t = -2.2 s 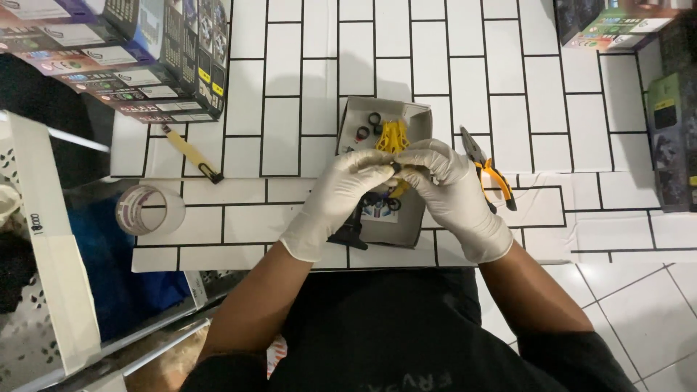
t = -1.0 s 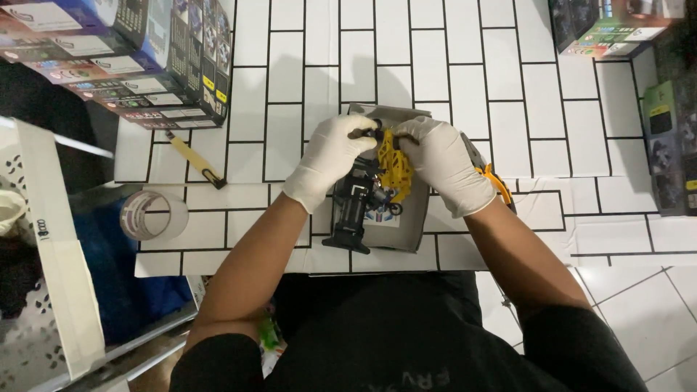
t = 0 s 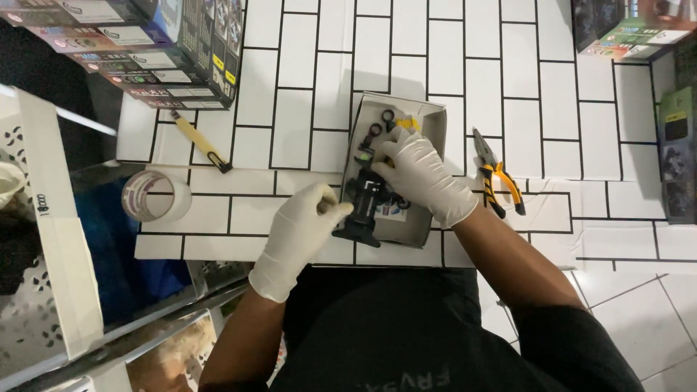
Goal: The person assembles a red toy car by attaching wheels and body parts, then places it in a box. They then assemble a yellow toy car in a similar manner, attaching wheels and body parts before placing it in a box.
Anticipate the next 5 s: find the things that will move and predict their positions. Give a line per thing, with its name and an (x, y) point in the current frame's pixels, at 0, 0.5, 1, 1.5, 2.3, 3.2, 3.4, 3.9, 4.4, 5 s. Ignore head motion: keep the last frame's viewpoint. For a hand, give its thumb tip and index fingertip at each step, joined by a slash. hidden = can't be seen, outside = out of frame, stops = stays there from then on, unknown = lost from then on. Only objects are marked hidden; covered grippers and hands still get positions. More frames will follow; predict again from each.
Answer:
black toy car chassis: (366, 198) (364, 205) (398, 128) (392, 155) (381, 165) (376, 167) (381, 168) (375, 173) (363, 166) (408, 169)
small black toy wheel: (325, 204) (354, 200) (384, 195) stops
left hand: (352, 207)/(339, 203) (356, 240)/(343, 217) (329, 197)/(328, 137) (362, 116)/(401, 101) (367, 161)/(372, 126) (358, 160)/(364, 128) (361, 161)/(369, 132) (363, 155)/(366, 126) (357, 156)/(360, 135) (358, 160)/(343, 141)
right hand: (375, 168)/(384, 160) (372, 181)/(377, 172) (417, 147)/(419, 149) (420, 195)/(422, 184) (403, 179)/(398, 175) (386, 185)/(381, 171) (383, 187)/(375, 170) (383, 187)/(380, 181) (406, 179)/(401, 171) (430, 180)/(445, 185)

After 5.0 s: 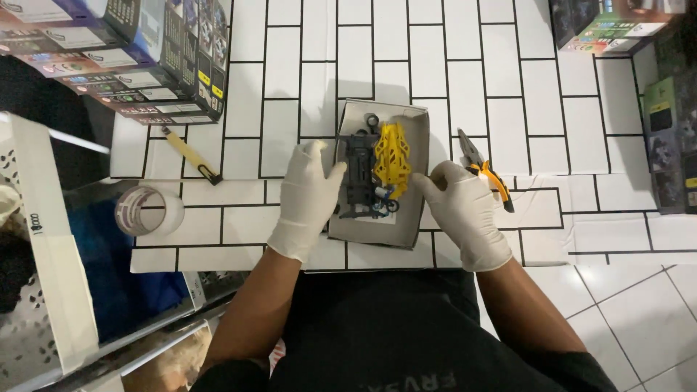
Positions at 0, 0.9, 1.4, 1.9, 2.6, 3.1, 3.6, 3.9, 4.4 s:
gray cardboard box tray with parts: (379, 174) (404, 163) (415, 155) (291, 162) (353, 158) (364, 221) stops
box lid printed with a toy car: hidden hidden (412, 243) (412, 243) (462, 99) (371, 100) (356, 139) (355, 153) (363, 153)
left hand: (341, 165)/(326, 147) (354, 155)/(349, 154) (361, 141)/(355, 135) (244, 139)/(238, 143) (320, 147)/(312, 135) (359, 164)/(325, 123) (347, 172)/(314, 135) (311, 210)/(303, 191) (331, 222)/(323, 221)
right hand: (413, 181)/(429, 185) (455, 155)/(459, 155) (466, 141)/(468, 142) (338, 162)/(339, 148) (502, 193)/(512, 187) (440, 164)/(439, 138) (422, 180)/(416, 170) (413, 203)/(414, 181) (414, 206)/(413, 188)

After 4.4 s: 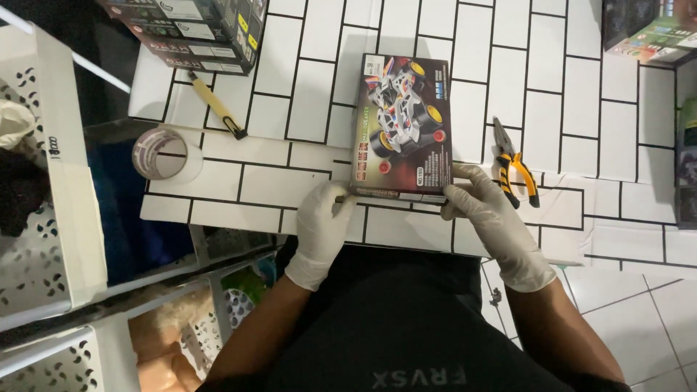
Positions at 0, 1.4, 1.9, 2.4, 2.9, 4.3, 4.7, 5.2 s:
box lid printed with a toy car: (404, 125) (417, 127) (420, 127) (417, 127) (420, 121) stops
left hand: (356, 195)/(349, 192) (392, 198)/(404, 171) (386, 198)/(405, 171) (367, 194)/(384, 170) (369, 190)/(362, 146) (358, 181)/(357, 177) (366, 175)/(390, 140) (379, 175)/(367, 131)
right hand: (449, 187)/(447, 170) (442, 207)/(444, 199) (444, 215)/(461, 173) (443, 202)/(442, 184) (403, 211)/(402, 170) (373, 192)/(360, 165) (379, 203)/(380, 152) (422, 182)/(468, 140)

